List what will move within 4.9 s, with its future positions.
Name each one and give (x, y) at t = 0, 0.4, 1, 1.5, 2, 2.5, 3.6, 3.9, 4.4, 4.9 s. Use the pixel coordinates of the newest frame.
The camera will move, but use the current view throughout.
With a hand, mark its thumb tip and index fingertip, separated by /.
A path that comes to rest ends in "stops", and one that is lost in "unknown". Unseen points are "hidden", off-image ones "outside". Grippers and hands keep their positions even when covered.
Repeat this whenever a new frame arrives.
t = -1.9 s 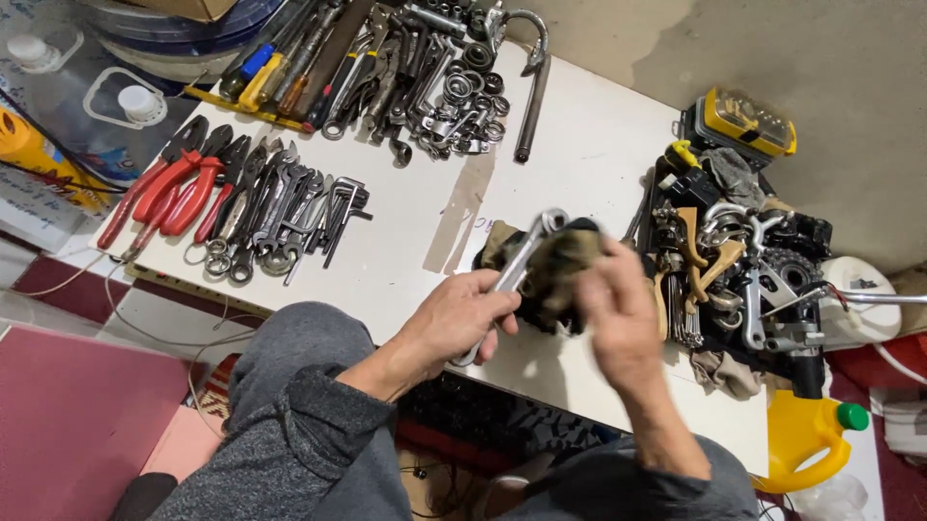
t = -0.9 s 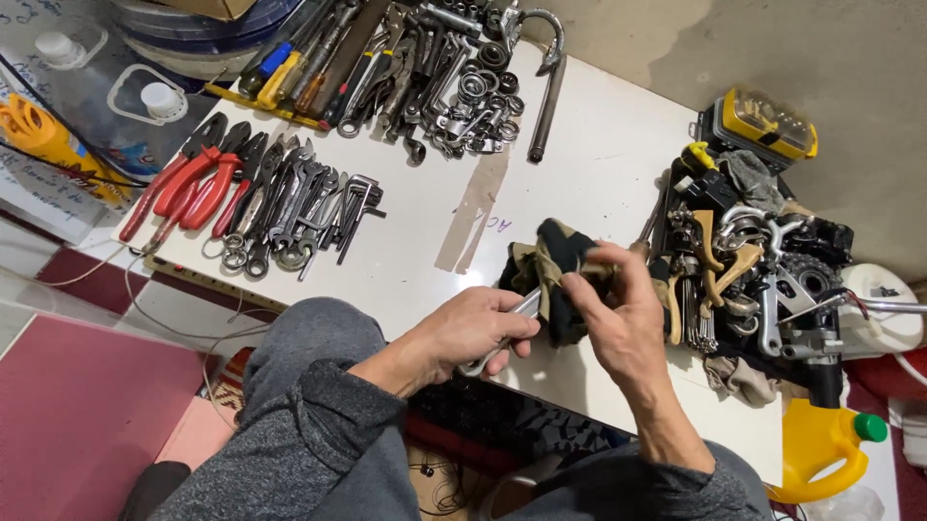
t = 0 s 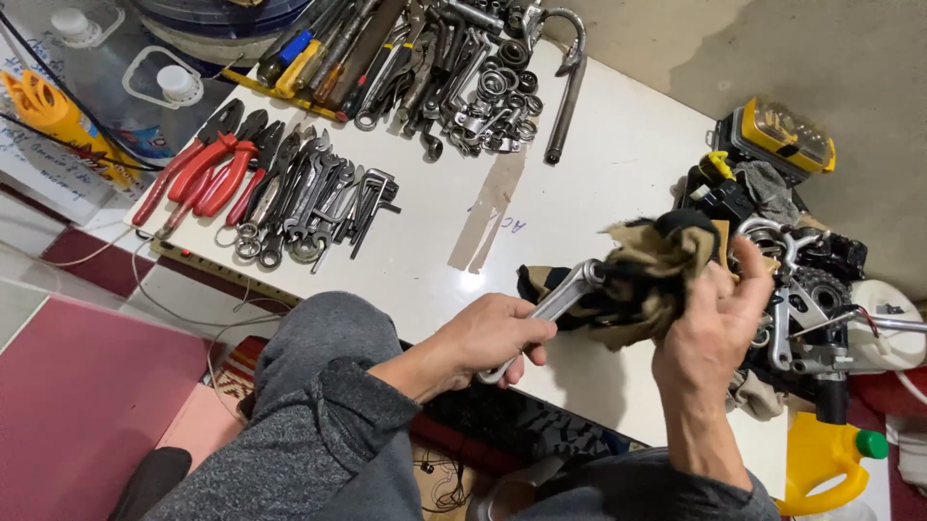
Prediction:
silver bicycle crank arm: (545, 316) (524, 349) (554, 325) (557, 329) (564, 326) (571, 334) (575, 334) (570, 344) (582, 340) (573, 366)
camouflage rag: (645, 275) (568, 287) (587, 301) (607, 305) (593, 300) (602, 309) (622, 295) (611, 306) (637, 295) (617, 363)
left hand: (551, 327)/(543, 346) (561, 302)/(552, 340) (565, 330)/(549, 365) (564, 327)/(559, 353) (568, 340)/(560, 358) (571, 348)/(557, 370) (577, 338)/(576, 360) (576, 355)/(564, 372) (586, 359)/(579, 365) (565, 377)/(553, 390)
right hand: (704, 267)/(737, 239) (580, 272)/(595, 246) (591, 278)/(598, 256) (622, 290)/(620, 262) (594, 271)/(600, 257) (597, 277)/(609, 264) (636, 264)/(648, 245) (622, 278)/(631, 263) (681, 270)/(673, 251) (599, 338)/(591, 319)

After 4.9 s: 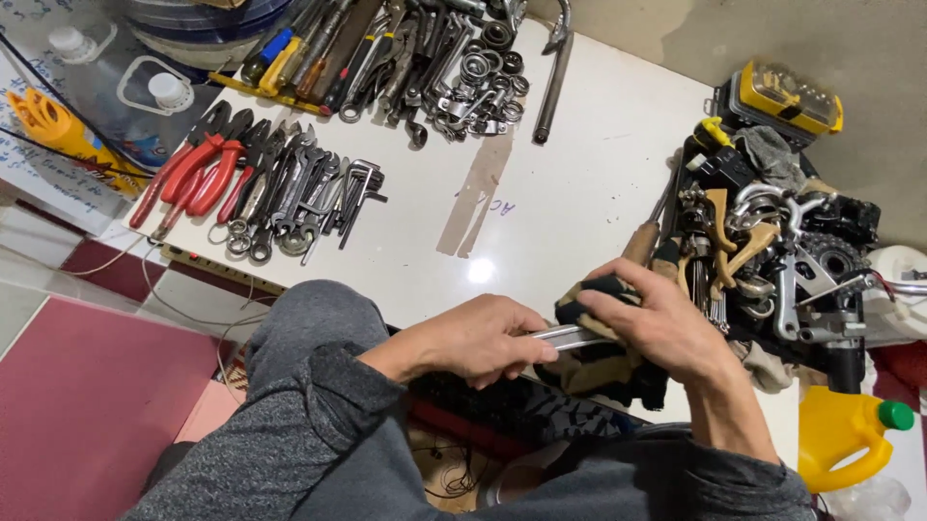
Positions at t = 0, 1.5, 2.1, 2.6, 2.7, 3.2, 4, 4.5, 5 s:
silver bicycle crank arm: (556, 340) (506, 260) (518, 284) (515, 276) (517, 278) (514, 273) (523, 273) (520, 299) (539, 311)
camouflage rag: (603, 336) (593, 258) (563, 251) (546, 266) (557, 258) (538, 268) (560, 260) (564, 254) (577, 276)
left hand: (547, 352)/(538, 366) (482, 209)/(520, 272) (497, 222)/(521, 313) (482, 215)/(518, 302) (488, 216)/(528, 306) (481, 216)/(527, 295) (494, 224)/(534, 293) (539, 264)/(529, 313) (545, 312)/(545, 335)
right hand: (582, 312)/(576, 294) (604, 274)/(617, 227) (562, 260)/(570, 233) (542, 286)/(555, 240) (561, 273)/(572, 221) (547, 283)/(542, 253) (579, 268)/(573, 245) (573, 267)/(572, 230) (563, 273)/(565, 244)

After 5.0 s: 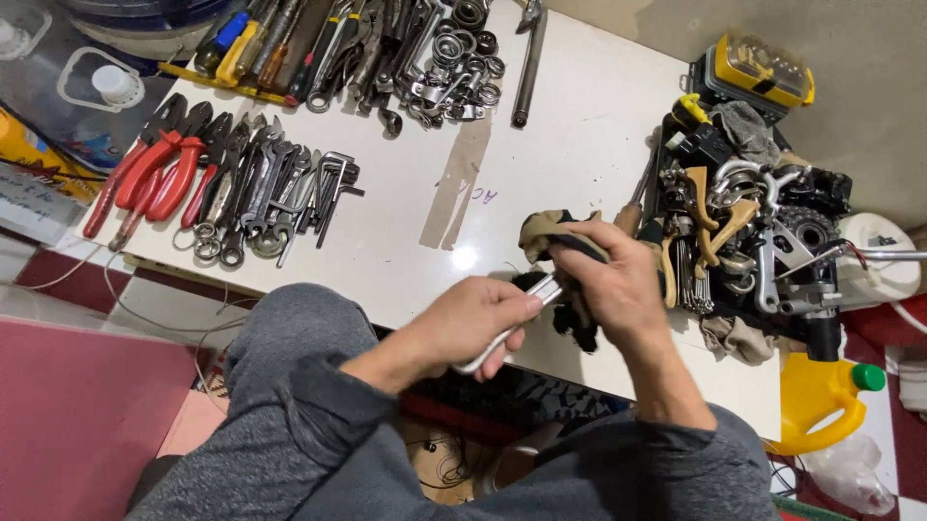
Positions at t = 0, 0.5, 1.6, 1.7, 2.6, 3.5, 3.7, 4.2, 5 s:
camouflage rag: (565, 263) (572, 270) (573, 270) (589, 278) (606, 280) (578, 239) (598, 237) (589, 241) (617, 245)
left hand: (535, 302)/(535, 325) (541, 310)/(535, 340) (540, 300)/(530, 336) (536, 298)/(532, 328) (545, 348)/(539, 304) (526, 269)/(550, 328) (542, 282)/(540, 335) (537, 285)/(532, 342) (528, 271)/(535, 323)
right hand: (551, 260)/(551, 232) (553, 268)/(553, 241) (567, 258)/(558, 246) (590, 270)/(575, 245) (602, 260)/(591, 233) (575, 247)/(586, 216) (608, 211)/(588, 216) (588, 205)/(578, 209) (644, 216)/(626, 207)

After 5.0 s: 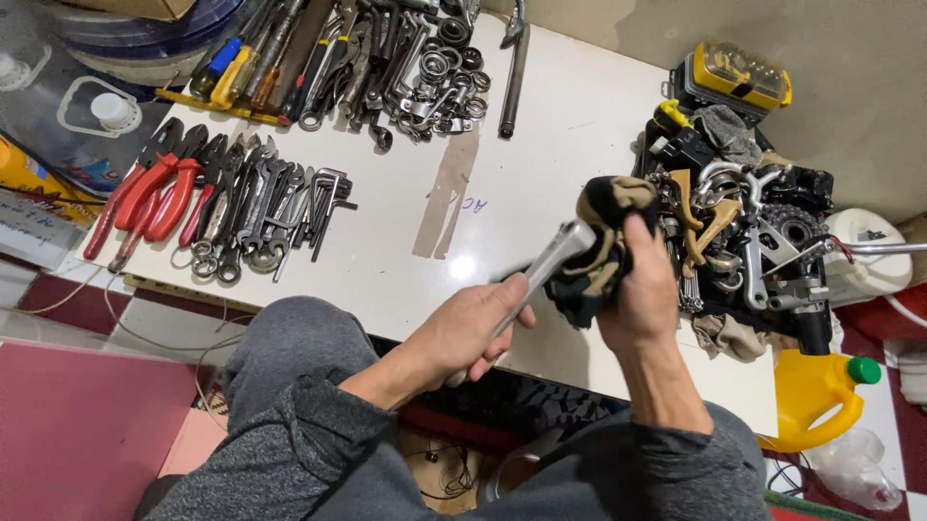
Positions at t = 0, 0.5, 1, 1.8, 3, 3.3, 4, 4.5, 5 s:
silver bicycle crank arm: (521, 298) (493, 278) (494, 279) (497, 256) (492, 270) (499, 268) (502, 274) (492, 271) (491, 267)
camouflage rag: (603, 246) (508, 279) (513, 271) (479, 316) (572, 248) (505, 284) (513, 278) (476, 319) (486, 291)
left hand: (517, 275)/(527, 326) (488, 268)/(497, 291) (484, 270)/(495, 301) (495, 228)/(526, 253) (496, 245)/(517, 276) (479, 247)/(510, 265) (459, 216)/(530, 273) (453, 208)/(518, 270) (463, 225)/(511, 276)
right hand: (627, 217)/(609, 210) (508, 310)/(507, 279) (492, 294)/(487, 265) (476, 339)/(478, 328) (575, 242)/(577, 222) (512, 313)/(514, 284) (522, 302)/(521, 281) (488, 337)/(470, 323) (506, 311)/(490, 299)

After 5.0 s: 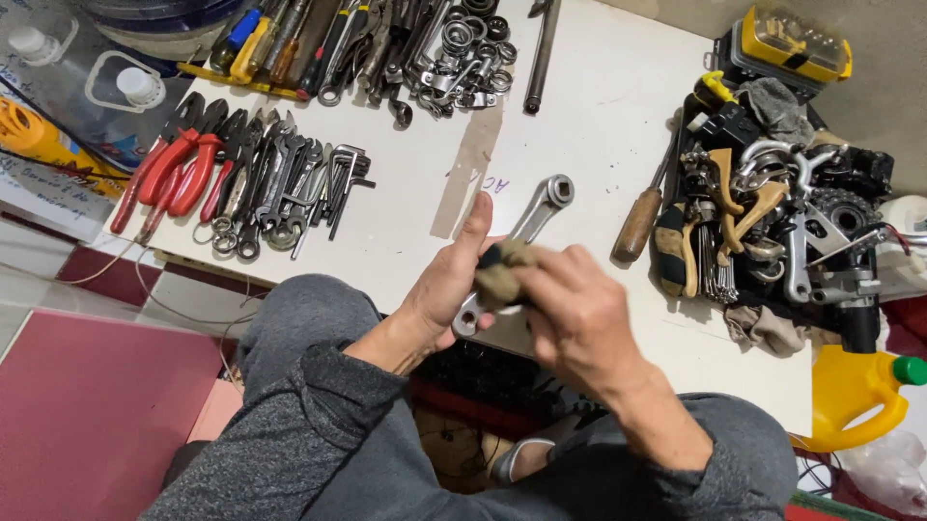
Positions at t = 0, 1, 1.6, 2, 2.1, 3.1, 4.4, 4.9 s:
silver bicycle crank arm: (511, 250) (518, 259) (527, 272) (553, 296) (542, 299) (545, 294) (550, 304) (551, 310)
camouflage rag: (505, 275) (536, 270) (594, 237) (578, 242) (586, 250) (616, 253) (610, 254) (608, 274)
left hand: (482, 206)/(532, 260) (514, 216)/(541, 265) (536, 276)/(550, 273) (554, 311)/(567, 305) (547, 306)/(563, 305) (543, 283)/(558, 298) (550, 300)/(563, 317) (550, 305)/(560, 325)
right hand: (526, 296)/(509, 283) (543, 293)/(537, 269) (597, 245)/(585, 208) (576, 235)/(576, 211) (585, 248)/(573, 217) (630, 214)/(618, 198) (614, 200)/(590, 242) (612, 207)/(592, 241)

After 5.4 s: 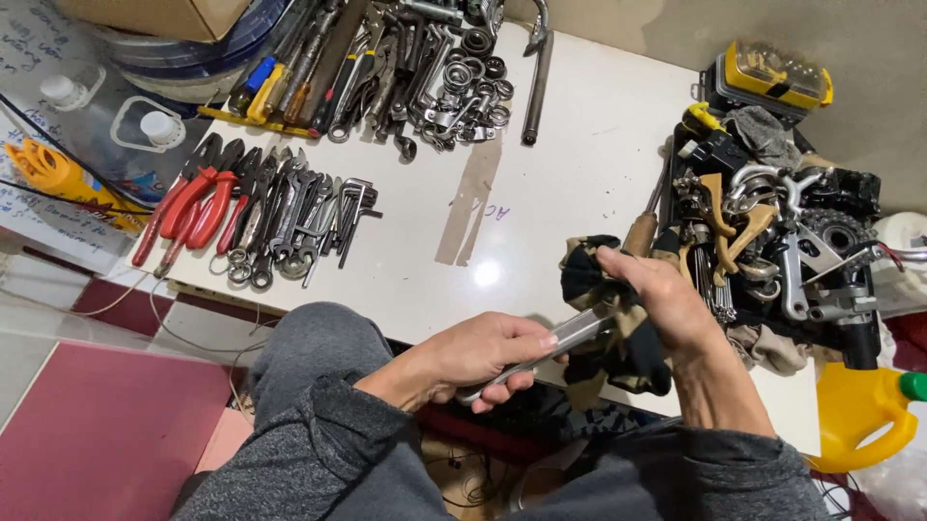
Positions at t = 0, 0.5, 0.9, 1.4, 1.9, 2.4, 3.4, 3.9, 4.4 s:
silver bicycle crank arm: (550, 343) (533, 317) (545, 334) (531, 330) (547, 352) (508, 322) (509, 349) stops
camouflage rag: (611, 316) (574, 279) (582, 297) (591, 303) (582, 308) (574, 311) (561, 332) (567, 343) (585, 309)
left hand: (551, 341)/(558, 357) (549, 315)/(553, 326) (557, 340)/(551, 342) (533, 340)/(539, 351) (561, 363)/(549, 389) (495, 331)/(500, 331) (516, 363)/(514, 362) (509, 371)/(505, 362) (510, 362)/(514, 350)
right hand: (589, 255)/(585, 283) (574, 265)/(567, 239) (581, 261)/(597, 286) (580, 289)/(580, 296) (566, 267)/(576, 302) (583, 291)/(547, 277) (564, 341)/(547, 313) (570, 348)/(547, 319) (600, 278)/(588, 246)

